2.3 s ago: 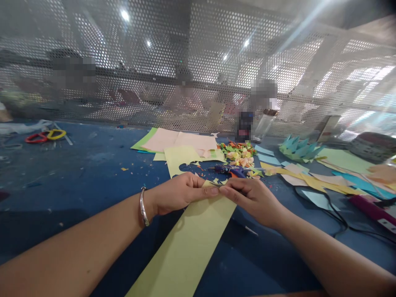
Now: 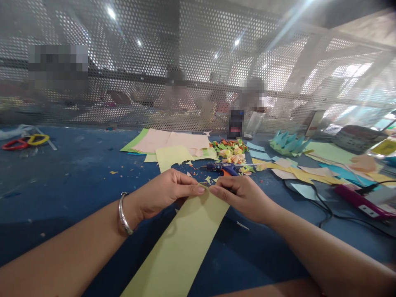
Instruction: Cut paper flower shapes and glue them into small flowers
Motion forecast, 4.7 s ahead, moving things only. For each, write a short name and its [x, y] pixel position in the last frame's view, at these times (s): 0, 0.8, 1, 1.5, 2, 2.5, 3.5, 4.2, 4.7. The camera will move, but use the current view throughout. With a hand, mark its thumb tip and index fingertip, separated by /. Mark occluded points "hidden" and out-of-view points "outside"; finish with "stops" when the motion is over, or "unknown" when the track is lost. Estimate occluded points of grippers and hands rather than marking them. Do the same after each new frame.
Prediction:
long yellow-green paper sheet: [181, 243] [132, 231] [136, 233] [131, 261] stops
thin yellow-green paper strip: hidden [201, 200] [201, 200] [201, 185] [201, 169] [201, 169] [206, 180] [209, 181] [212, 179]
left hand: [209, 195]/[206, 201] [170, 174]/[166, 177] [187, 179]/[183, 181] [204, 197]/[202, 201] [206, 170]/[202, 164] [209, 173]/[207, 172] [216, 186]/[213, 196] [216, 189]/[215, 200] [216, 194]/[214, 208]
right hand: [210, 188]/[228, 201] [219, 176]/[236, 187] [218, 179]/[237, 190] [220, 187]/[236, 196] [222, 190]/[233, 193] [216, 188]/[211, 179] [208, 182]/[209, 181] [209, 180]/[214, 178] [211, 180]/[215, 176]

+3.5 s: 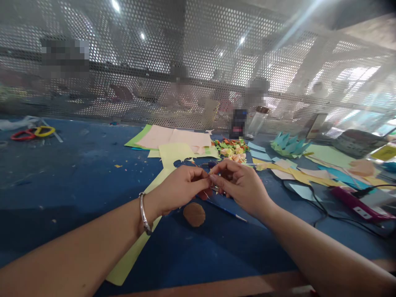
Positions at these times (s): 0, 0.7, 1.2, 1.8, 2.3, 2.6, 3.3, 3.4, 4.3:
blue paintbrush: [225, 210] [225, 210] [225, 210] [220, 205] [216, 204] [216, 193] [214, 183] stops
thin yellow-green paper strip: [209, 176] [212, 177] [214, 175] [199, 162] [193, 159] [193, 164] [203, 181] [204, 181] [203, 191]
left hand: [218, 182]/[214, 191] [218, 185]/[217, 195] [218, 189]/[215, 202] [205, 166]/[198, 161] [197, 160]/[192, 158] [196, 171]/[193, 167] [209, 186]/[206, 179] [209, 184]/[206, 182] [211, 183]/[202, 190]
right hand: [210, 178]/[211, 177] [212, 176]/[217, 174] [214, 175]/[218, 172] [213, 193]/[215, 194] [225, 205]/[225, 207] [223, 196]/[224, 198] [224, 189]/[225, 191] [224, 189]/[225, 191] [225, 192]/[226, 194]

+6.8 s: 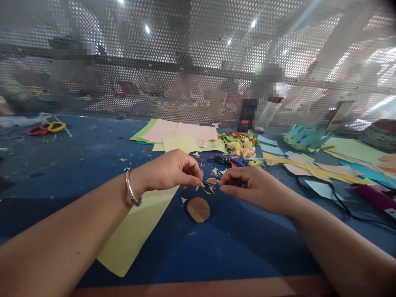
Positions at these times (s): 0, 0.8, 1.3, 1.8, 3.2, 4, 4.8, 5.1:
blue paintbrush: [217, 186] [218, 183] [217, 184] [216, 186] [215, 186] [218, 181] [221, 174] [222, 173]
thin yellow-green paper strip: [202, 184] [204, 181] [202, 178] [202, 179] [200, 178] [202, 172] [197, 159] [194, 154]
left hand: [204, 186]/[200, 186] [207, 183]/[206, 174] [207, 176]/[206, 174] [204, 181]/[203, 176] [204, 180]/[207, 158] [206, 174]/[204, 157] [201, 164]/[196, 148] [196, 157]/[189, 144]
right hand: [220, 189]/[223, 194] [221, 185]/[226, 191] [221, 186]/[225, 191] [217, 189]/[222, 192] [220, 188]/[224, 193] [224, 183]/[227, 187] [225, 179]/[227, 185] [226, 178]/[229, 185]

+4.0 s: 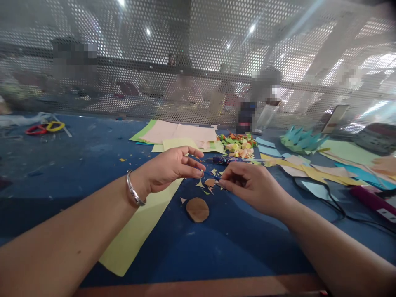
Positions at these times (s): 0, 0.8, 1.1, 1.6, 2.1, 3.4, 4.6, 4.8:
blue paintbrush: [217, 181] [220, 174] [220, 173] [221, 173] [222, 172] [222, 172] [263, 148] [261, 150]
thin yellow-green paper strip: [202, 172] [196, 160] [194, 155] [197, 155] [197, 155] [199, 156] stops
left hand: [205, 174]/[203, 157] [201, 165]/[195, 149] [196, 157]/[189, 145] [200, 157]/[192, 145] [201, 157]/[194, 147] [202, 160]/[197, 149] [202, 158]/[199, 153] [201, 158]/[200, 153]
right hand: [222, 183]/[226, 187] [224, 180]/[225, 185] [225, 179]/[228, 185] [225, 177]/[227, 183] [225, 176]/[227, 182] [225, 176]/[226, 183] [246, 157]/[238, 158] [244, 157]/[235, 160]

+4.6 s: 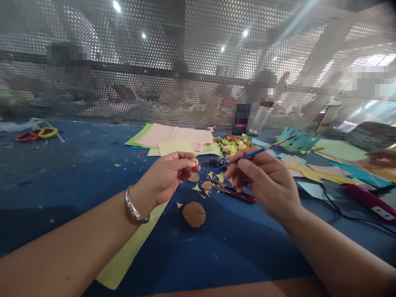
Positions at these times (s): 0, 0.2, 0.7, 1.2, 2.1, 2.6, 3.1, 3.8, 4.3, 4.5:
blue paintbrush: [257, 152] [255, 154] [224, 154] [223, 167] [223, 164] [276, 152] [269, 158] [264, 160] stops
thin yellow-green paper strip: [196, 161] [195, 161] [207, 170] [210, 177] [211, 175] stops
left hand: [197, 163]/[195, 158] [197, 163]/[196, 157] [211, 172]/[206, 165] [217, 176]/[211, 169] [216, 177]/[208, 163] [211, 170]/[201, 159] [212, 171]/[204, 160] [215, 170]/[207, 158] [213, 171]/[204, 158] [214, 171]/[203, 157]
right hand: [241, 161]/[233, 162] [239, 161]/[230, 164] [225, 164]/[223, 173] [213, 175]/[215, 181] [215, 170]/[215, 178] [252, 151]/[236, 162] [239, 157]/[226, 166] [234, 159]/[222, 168] stops

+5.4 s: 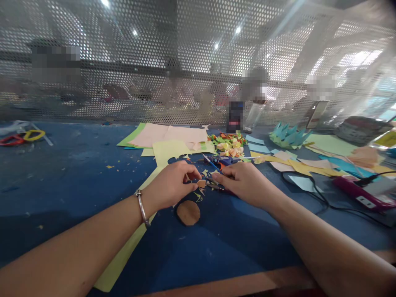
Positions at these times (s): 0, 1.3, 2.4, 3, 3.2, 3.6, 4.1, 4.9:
blue paintbrush: [217, 169] [224, 205] stops
small peach paper circle: [201, 183] [198, 175] [200, 170] [201, 173] stops
left hand: [196, 184]/[200, 183] [196, 179]/[199, 178] [205, 172]/[204, 171] [205, 169]/[203, 171] [207, 168]/[204, 170] [207, 173]/[203, 172] [208, 174]/[205, 173] [207, 175]/[203, 169]
right hand: [213, 175]/[235, 188] [207, 178]/[206, 180] stops

